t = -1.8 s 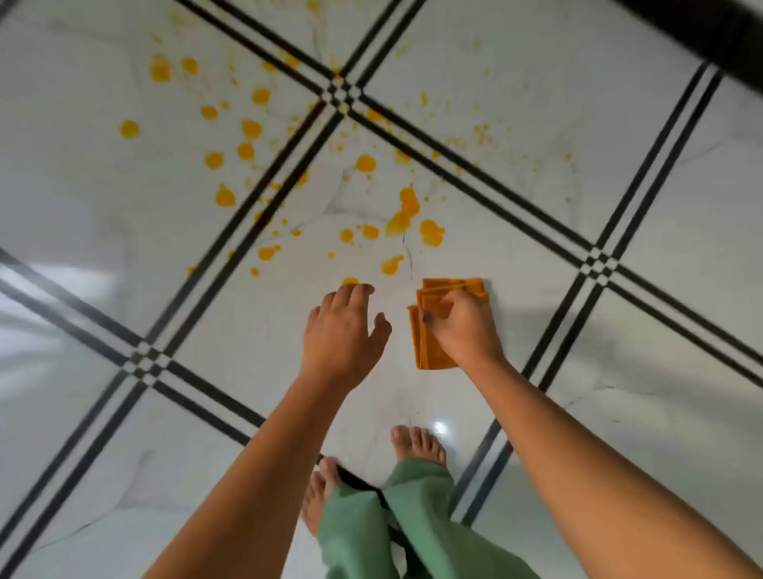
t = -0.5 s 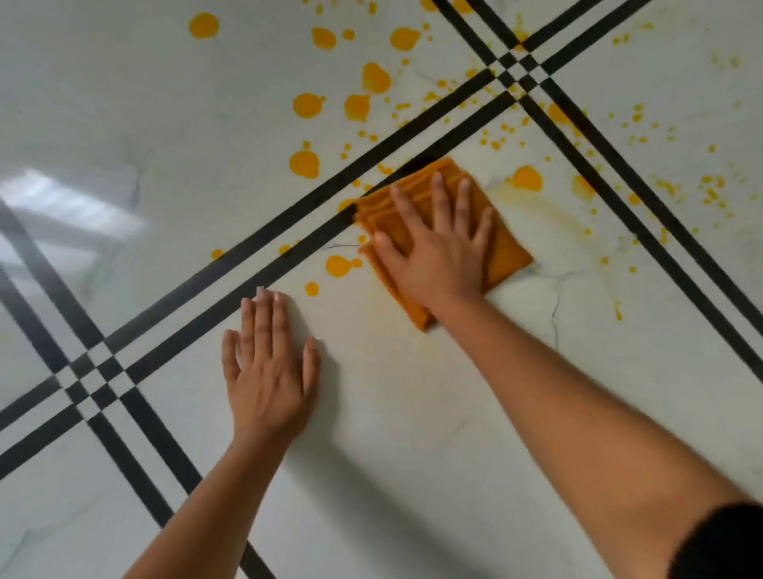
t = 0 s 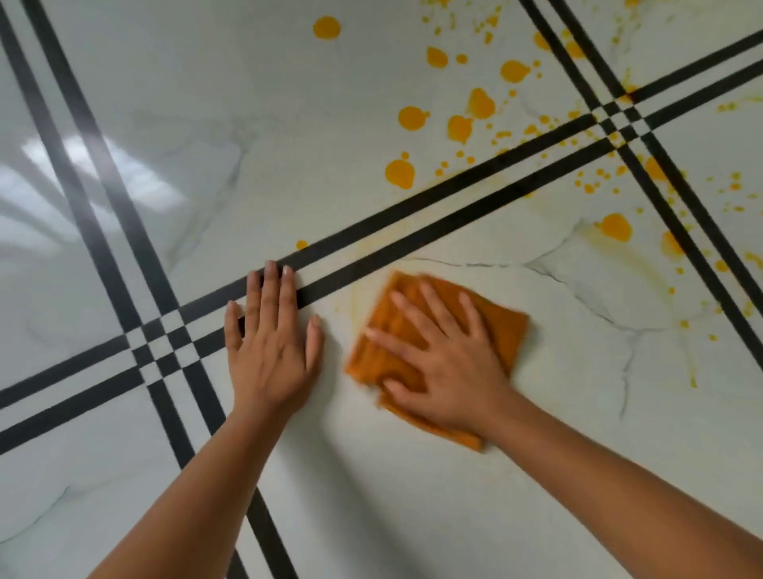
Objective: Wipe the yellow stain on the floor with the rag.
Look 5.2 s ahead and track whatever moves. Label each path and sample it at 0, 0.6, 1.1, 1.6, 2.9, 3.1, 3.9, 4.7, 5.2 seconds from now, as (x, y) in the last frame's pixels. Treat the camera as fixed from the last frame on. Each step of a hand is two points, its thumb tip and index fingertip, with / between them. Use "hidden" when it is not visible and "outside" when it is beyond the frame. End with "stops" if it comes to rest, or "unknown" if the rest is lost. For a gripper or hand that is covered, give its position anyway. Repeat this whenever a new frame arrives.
orange rag: (436, 358) (339, 212) (340, 283) (374, 201) (535, 372) (544, 276) (619, 328) (615, 312) (635, 196)
left hand: (316, 315)/(284, 263) (252, 327)/(219, 277) (241, 333)/(199, 280) (251, 336)/(196, 285) (425, 344)/(400, 273) (426, 342)/(402, 275) (529, 338)/(509, 269) (673, 298)/(602, 258) (693, 210)/(670, 159)
right hand: (382, 371)/(369, 315) (278, 226)/(277, 175) (294, 312)/(272, 264) (305, 195)/(321, 147) (468, 385)/(471, 324) (484, 258)/(505, 213) (560, 299)/(584, 257) (732, 289)/(733, 261) (745, 287)/(755, 258)

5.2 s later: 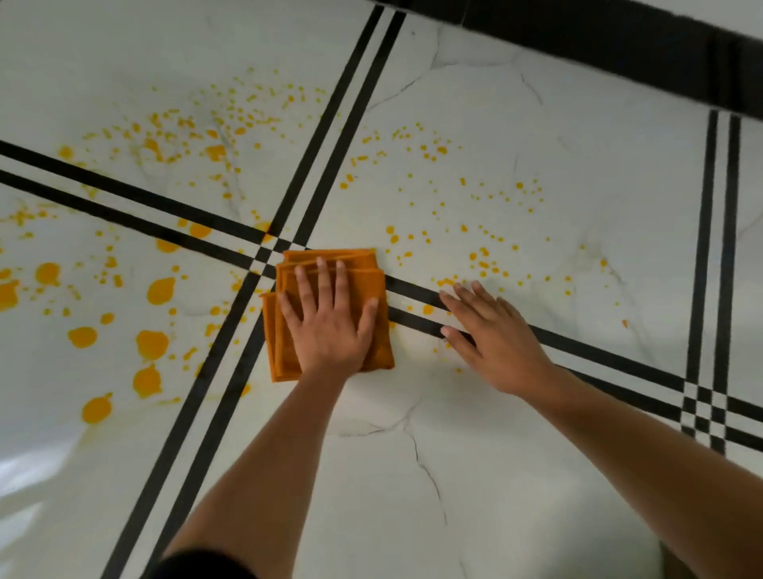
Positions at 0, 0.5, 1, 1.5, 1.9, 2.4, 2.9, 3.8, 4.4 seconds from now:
orange rag: (329, 314) (404, 359) (394, 306) (482, 384) (515, 388) (532, 385) (542, 313) (436, 237) (427, 234)
left hand: (372, 298)/(334, 261) (457, 368)/(443, 316) (437, 297)/(409, 255) (535, 382)/(504, 334) (572, 392)/(543, 340) (477, 334)/(450, 299) (442, 291)/(408, 261) (352, 270)/(314, 242) (334, 256)/(302, 225)
right hand: (445, 328)/(442, 289) (498, 311)/(481, 277) (518, 275)/(508, 241) (572, 317)/(564, 275) (589, 308)/(586, 267) (508, 410)/(494, 351) (515, 332)/(498, 288) (387, 247)/(397, 197) (392, 201)/(398, 214)

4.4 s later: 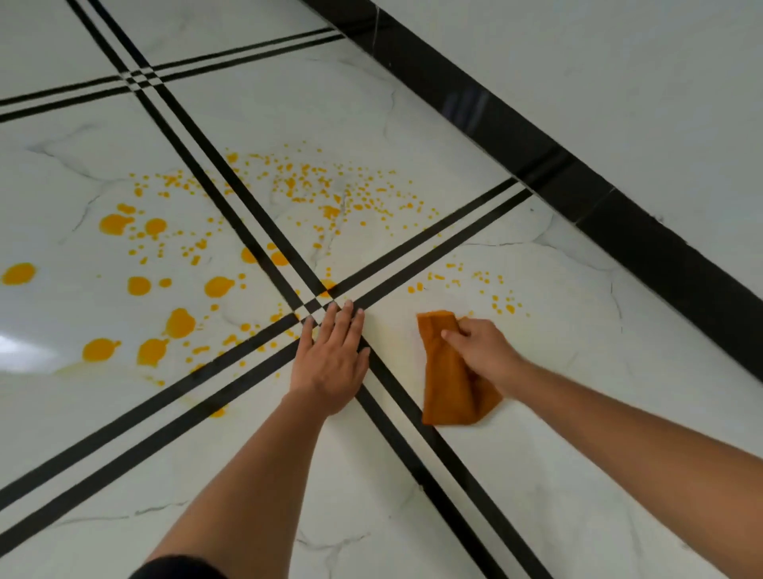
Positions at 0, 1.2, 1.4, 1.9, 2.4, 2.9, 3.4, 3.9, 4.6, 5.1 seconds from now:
orange rag: (459, 372) (448, 305) (471, 239) (450, 260) (448, 246) (404, 266) (391, 377) (387, 374) (398, 422) (285, 423)
left hand: (367, 342)/(358, 301) (386, 307)/(362, 270) (388, 304)/(363, 266) (405, 274)/(379, 239) (380, 293)/(347, 255) (340, 329)/(304, 293) (326, 406)/(284, 362) (435, 349)/(389, 320) (449, 440)/(448, 385) (340, 393)/(305, 352)
right hand: (444, 327)/(443, 340) (421, 316)/(427, 273) (437, 234)/(459, 211) (429, 266)/(427, 231) (429, 256)/(426, 222) (373, 270)/(381, 236) (358, 401)/(356, 348) (475, 365)/(472, 335) (487, 362)/(486, 332) (386, 339)/(383, 305)

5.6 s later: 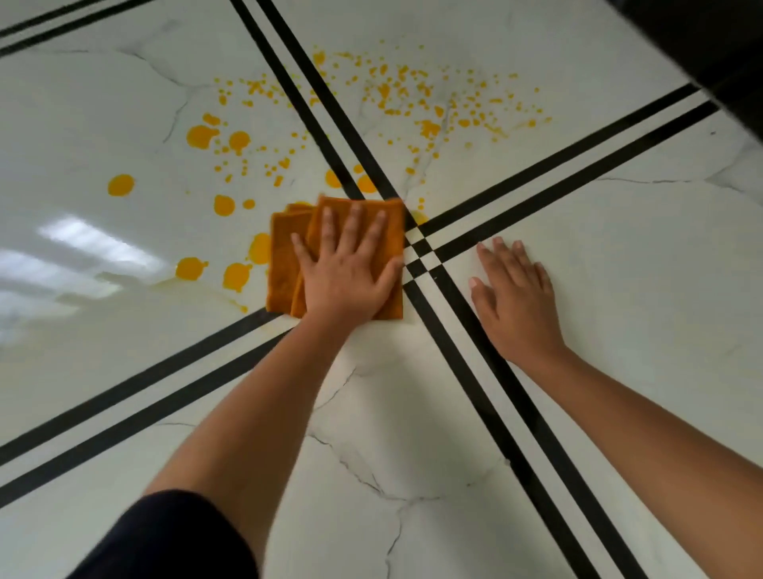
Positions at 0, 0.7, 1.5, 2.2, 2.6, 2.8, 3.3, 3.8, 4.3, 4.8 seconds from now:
orange rag: (337, 259) (378, 293) (351, 315) (218, 311) (203, 315) (172, 284) (218, 314) (194, 312) (225, 330) (309, 321)
left hand: (403, 255)/(385, 209) (444, 301)/(435, 246) (408, 333)/(410, 278) (281, 284)/(244, 244) (263, 298)/(243, 253) (238, 268)/(215, 224) (277, 318)/(269, 264) (259, 299)/(238, 252) (154, 347)/(138, 307) (238, 335)/(218, 286)
right hand: (474, 279)/(480, 242) (477, 282)/(479, 246) (475, 284)/(480, 244) (363, 302)/(368, 261) (340, 294)/(344, 256) (339, 294)/(343, 255) (338, 294)/(344, 254) (342, 294)/(344, 255) (172, 366)/(174, 308) (288, 365)/(280, 305)

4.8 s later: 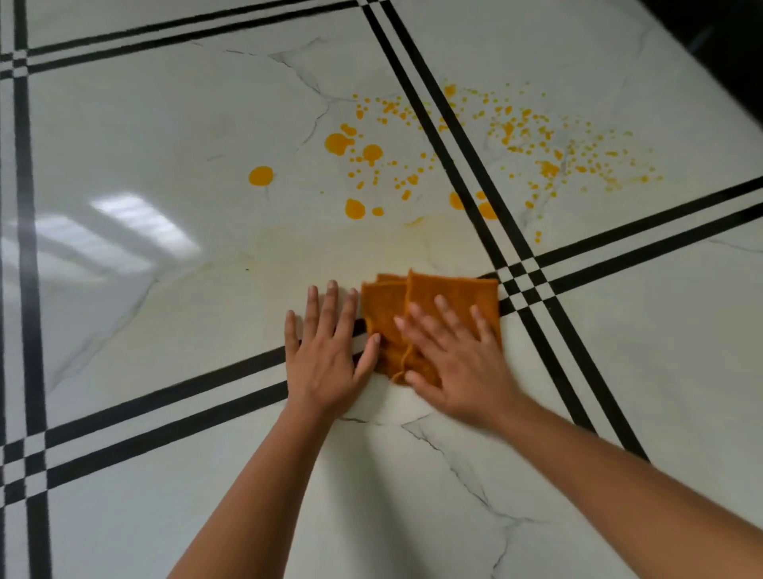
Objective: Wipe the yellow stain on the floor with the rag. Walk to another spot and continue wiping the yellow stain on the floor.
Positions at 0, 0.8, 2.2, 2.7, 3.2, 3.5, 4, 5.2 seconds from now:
orange rag: (430, 331) (598, 341) (603, 295) (696, 300) (734, 349) outside outside hidden
left hand: (370, 333)/(348, 284) (481, 356)/(466, 298) (511, 282)/(492, 232) (581, 314)/(571, 263) (636, 350)/(629, 295) (670, 364)/(665, 307) (694, 407)/(685, 352) unknown
right hand: (406, 369)/(402, 311) (549, 364)/(564, 305) (553, 311)/(547, 264) (641, 303)/(649, 254) (672, 341)/(682, 294) (747, 358)/outside (754, 446)/outside unknown

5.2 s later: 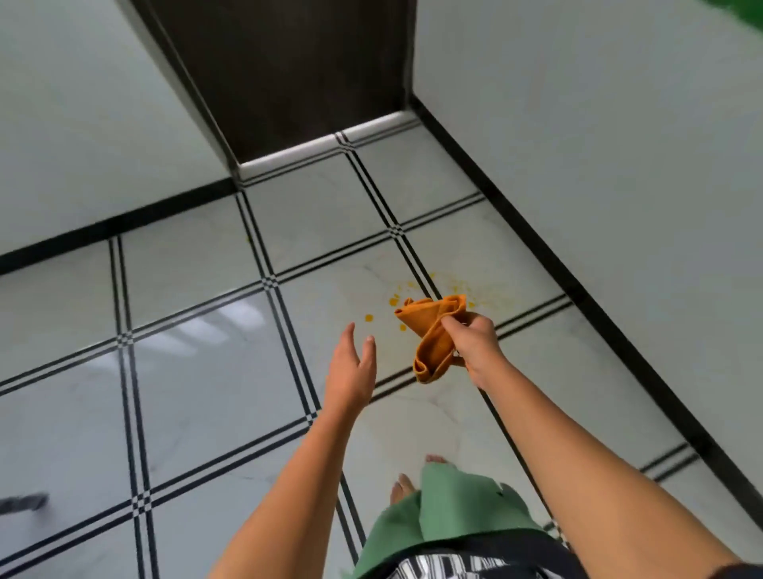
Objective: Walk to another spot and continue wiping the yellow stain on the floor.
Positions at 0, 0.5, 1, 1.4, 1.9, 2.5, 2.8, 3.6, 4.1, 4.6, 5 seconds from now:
orange rag: (436, 333) (336, 230) (306, 140) (334, 102) (396, 153) (474, 232) (491, 270) (494, 299) (486, 292) (450, 277) (449, 285)
left hand: (371, 335)/(351, 319) (271, 219)/(269, 221) (274, 116)/(280, 123) (314, 72)/(323, 83) (408, 112)/(412, 125) (494, 208)/(493, 216) (502, 256)/(504, 262) (500, 265)/(509, 268) (485, 259)/(498, 264) (477, 265)/(490, 271) (473, 274)/(487, 279)
right hand: (440, 318)/(440, 321) (339, 215)/(341, 221) (315, 131)/(313, 132) (341, 100)/(342, 100) (399, 155)/(400, 153) (473, 236)/(475, 233) (492, 267)/(498, 266) (499, 290)/(513, 294) (496, 281)/(506, 292) (456, 266)/(467, 275) (456, 275)/(468, 285)

